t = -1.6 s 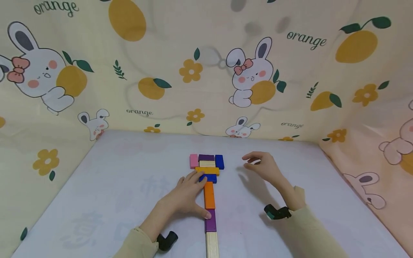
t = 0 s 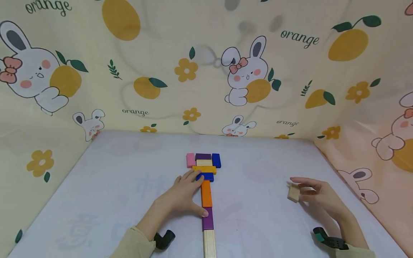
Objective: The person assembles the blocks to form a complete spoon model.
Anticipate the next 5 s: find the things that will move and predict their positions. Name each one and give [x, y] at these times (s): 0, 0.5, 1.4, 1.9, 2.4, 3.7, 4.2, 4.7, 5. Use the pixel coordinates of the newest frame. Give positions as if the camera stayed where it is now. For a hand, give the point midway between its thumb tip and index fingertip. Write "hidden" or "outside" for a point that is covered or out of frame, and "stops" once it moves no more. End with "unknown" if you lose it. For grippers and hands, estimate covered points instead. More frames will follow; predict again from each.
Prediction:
plain wooden block: [294, 193] [293, 193] [292, 195] [288, 187] [227, 154] [203, 150] stops
right hand: [298, 188] [297, 190] [296, 192] [289, 186] [233, 156] [209, 149] [209, 149] [216, 149] [225, 153]

